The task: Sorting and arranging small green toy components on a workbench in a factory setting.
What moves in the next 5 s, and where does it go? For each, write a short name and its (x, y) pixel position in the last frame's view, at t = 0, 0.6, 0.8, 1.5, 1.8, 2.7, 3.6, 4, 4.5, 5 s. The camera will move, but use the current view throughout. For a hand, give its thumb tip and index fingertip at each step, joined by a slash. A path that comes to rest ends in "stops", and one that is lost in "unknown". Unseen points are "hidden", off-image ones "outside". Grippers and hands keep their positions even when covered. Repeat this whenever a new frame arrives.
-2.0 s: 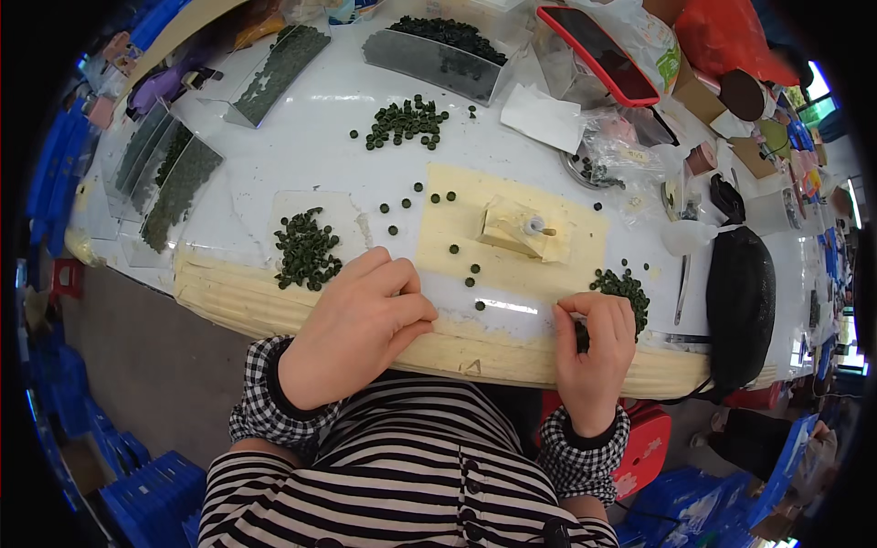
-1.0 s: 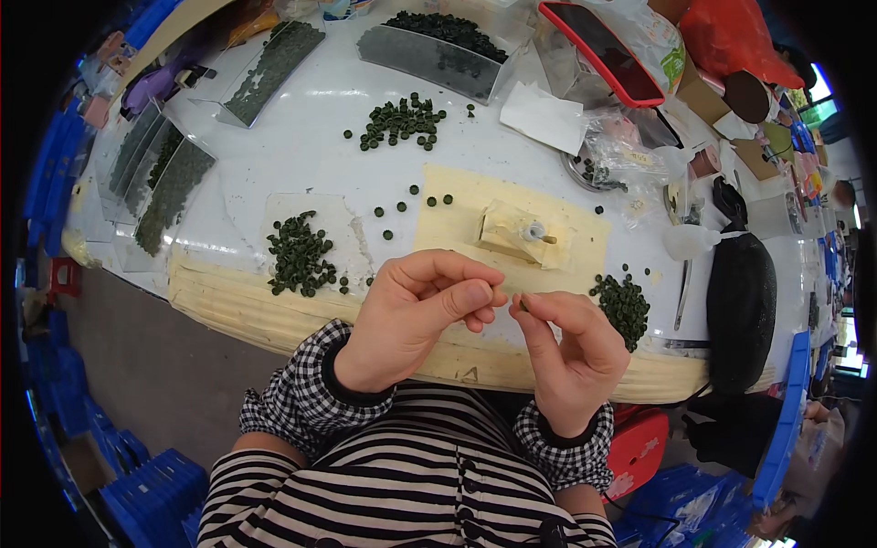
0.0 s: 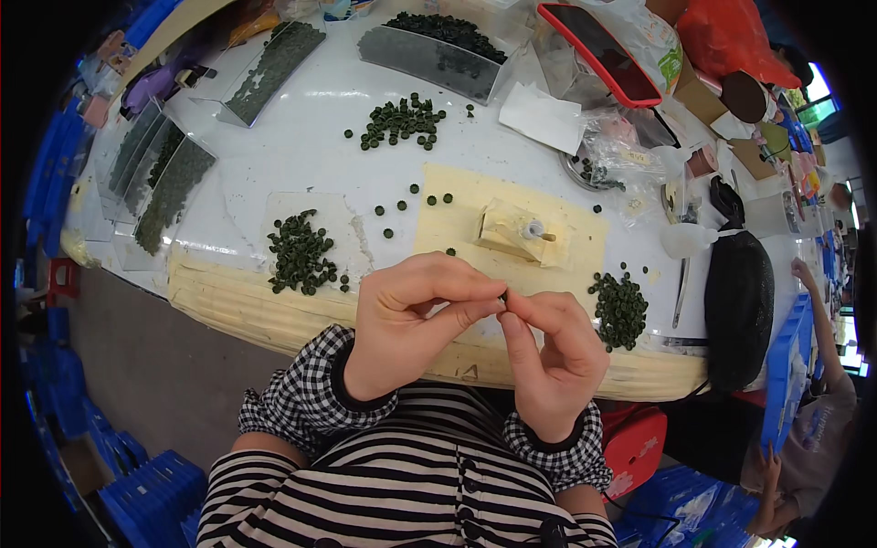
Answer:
thin needle applicator with tan handle: (547, 237) (547, 237) (547, 237) (547, 237) (547, 237) (547, 237) (547, 237) (547, 237) (547, 237) (556, 289)
small green toy wheel half: (500, 297) (505, 299) (503, 303) (503, 307) (503, 312) (506, 314) (505, 314) (507, 312) (479, 271) (487, 280)
small green toy wheel half: (506, 296) (511, 299) (509, 303) (507, 307) (508, 312) (511, 314) (509, 314) (510, 312) (481, 272) (489, 280)
left hand: (483, 311)/(500, 286) (489, 314)/(503, 289) (485, 314)/(503, 292) (484, 317)/(499, 293) (484, 321)/(497, 305) (488, 326)/(505, 303) (487, 326)/(502, 306) (488, 325)/(504, 302) (454, 274)/(483, 262) (458, 285)/(490, 268)
right hand: (506, 317)/(510, 295) (511, 329)/(516, 298) (507, 333)/(512, 302) (511, 329)/(511, 303) (503, 343)/(504, 317) (507, 337)/(511, 310) (505, 339)/(506, 317) (506, 335)/(508, 312) (556, 248)/(565, 224) (575, 287)/(585, 275)

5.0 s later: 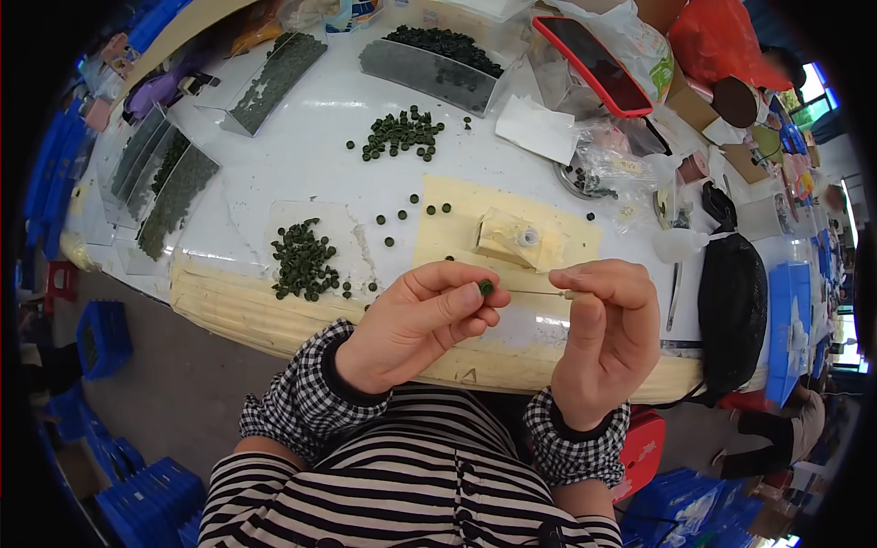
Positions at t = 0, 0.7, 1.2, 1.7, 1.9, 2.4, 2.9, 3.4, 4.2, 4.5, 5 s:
thin needle applicator with tan handle: (551, 293) (537, 289) (550, 290) (540, 237) (535, 237) stops
small green toy wheel half: (485, 286) (486, 286) (485, 285) (480, 281) (482, 283) (486, 288) (463, 293) (444, 297) hidden hidden hidden
small green toy wheel half: (486, 286) (487, 286) (487, 285) (485, 281) (485, 283) (490, 288) (465, 293) (444, 297) hidden hidden hidden
small green toy wheel half: hidden hidden hidden hidden hidden hidden hidden hidden (553, 318) (534, 320) (535, 320)
left hand: (457, 291)/(488, 274) (463, 289)/(487, 274) (459, 288)/(488, 273) (469, 295)/(478, 265) (468, 297)/(477, 267) (473, 301)/(488, 279) (436, 305)/(451, 292) (416, 324)/(411, 313) (451, 320)/(452, 315) (475, 315)/(497, 301) (476, 313)/(501, 295)
right hand: (568, 290)/(578, 279) (544, 289)/(550, 279) (569, 284)/(570, 276) (552, 240)/(561, 236) (543, 246)/(554, 234) (533, 302)/(540, 279) (601, 302)/(606, 294) (560, 317)/(564, 313) (553, 327)/(550, 312) (538, 326)/(533, 306) (536, 329)/(538, 311)

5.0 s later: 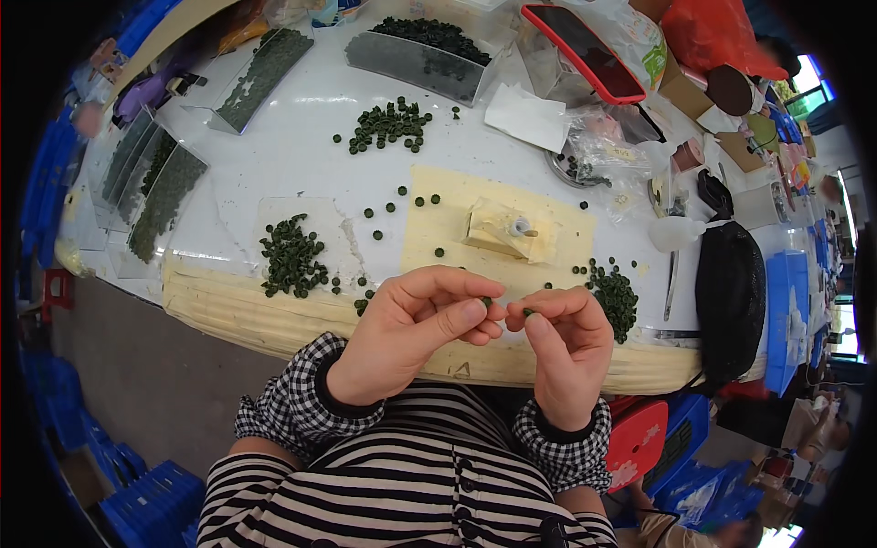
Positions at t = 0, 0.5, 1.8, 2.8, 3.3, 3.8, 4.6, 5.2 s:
small green toy wheel half: (529, 312) (517, 311) hidden (496, 313) (498, 309) (496, 311) (496, 307) (482, 285)
left hand: (468, 306)/(494, 286) (471, 314)/(488, 292) (476, 327)/(501, 309) (471, 319)/(487, 301) (474, 318)/(489, 299) (474, 320)/(487, 303) (475, 318)/(487, 297) (456, 285)/(480, 275)
right hand: (530, 321)/(532, 303) (512, 324)/(516, 303) (506, 318)/(516, 310) (496, 337)/(498, 307) (502, 337)/(503, 307) (495, 337)/(498, 307) (495, 336)/(500, 304) (540, 245)/(552, 224)

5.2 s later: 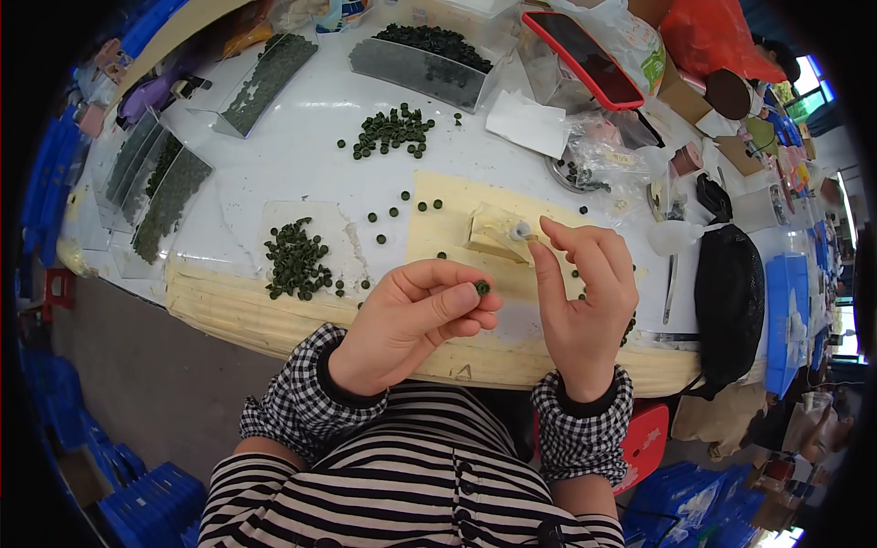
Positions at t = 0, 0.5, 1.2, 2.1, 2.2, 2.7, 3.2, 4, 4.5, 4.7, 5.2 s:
thin needle applicator with tan handle: (530, 238) (535, 292) (531, 286) (529, 229) (529, 232) stops
small green toy wheel half: (481, 288) (483, 292) hidden (477, 284) (477, 285) (482, 289) (482, 292) (485, 298) (488, 304) stops
small green toy wheel half: (482, 288) (485, 292) hidden (481, 284) (481, 285) (485, 289) (485, 292) (488, 298) (490, 304) stops
right hand: (539, 248)/(551, 228) (559, 285)/(560, 270) (555, 279)/(545, 272) (536, 233)/(548, 226) (537, 237)/(549, 223) (493, 323)/(494, 286) (494, 325)/(491, 287) (489, 332)/(490, 296) (494, 335)/(491, 303) stops

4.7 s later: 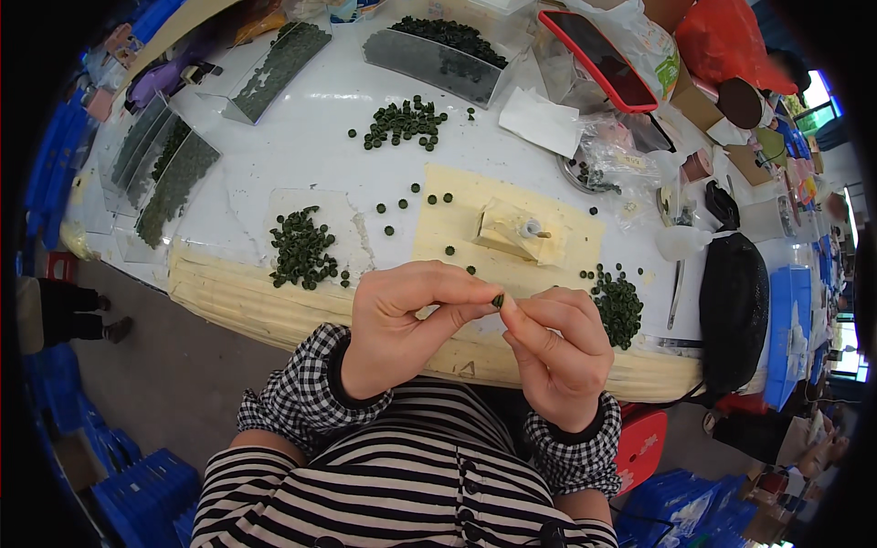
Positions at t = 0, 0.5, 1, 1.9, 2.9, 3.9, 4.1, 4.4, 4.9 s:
small green toy wheel half: hidden hidden (556, 289) (556, 289) (556, 289) (556, 289) (555, 285) (564, 285) (516, 305)
left hand: (478, 306)/(495, 288) (484, 308)/(494, 286) (486, 314)/(498, 292) (487, 322)/(494, 300) (487, 318)/(495, 299) (449, 296)/(454, 282) (421, 310)/(423, 296) (411, 298)/(409, 288) (463, 305)/(469, 288)
right hand: (504, 332)/(500, 298) (505, 333)/(504, 301) (507, 336)/(508, 305) (508, 326)/(513, 292) (509, 327)/(514, 293) (575, 299)/(581, 294) (563, 295)/(568, 291) (568, 298)/(575, 295) (520, 316)/(527, 307)

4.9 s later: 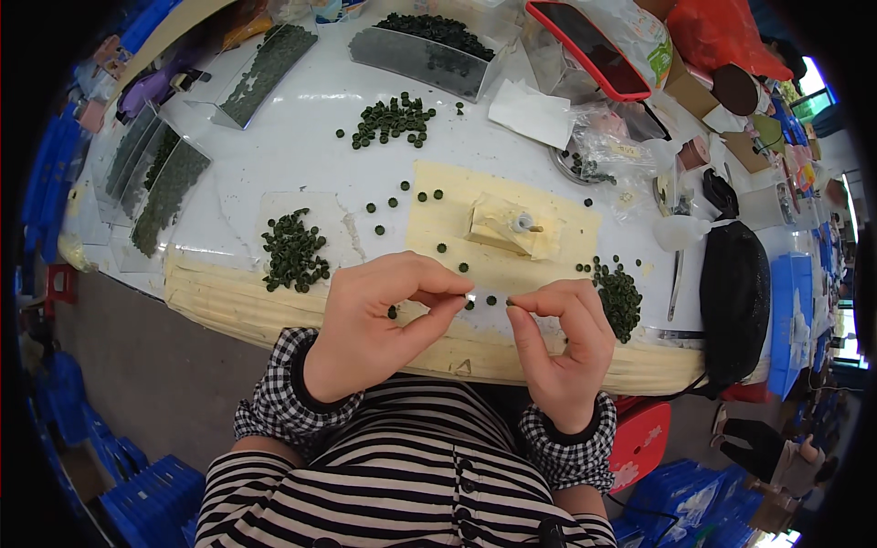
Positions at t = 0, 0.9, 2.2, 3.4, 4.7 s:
small green toy wheel half: (466, 295) (474, 293) (496, 309) (490, 300) (490, 301)
left hand: (456, 303)/(462, 285) (464, 302)/(484, 281) (478, 325)/(490, 301) (471, 312)/(482, 289) (474, 311)/(485, 291)
right hand: (516, 312)/(521, 302) (516, 314)/(520, 300) (506, 313)/(512, 301) (500, 334)/(502, 301) (498, 332)/(501, 297)

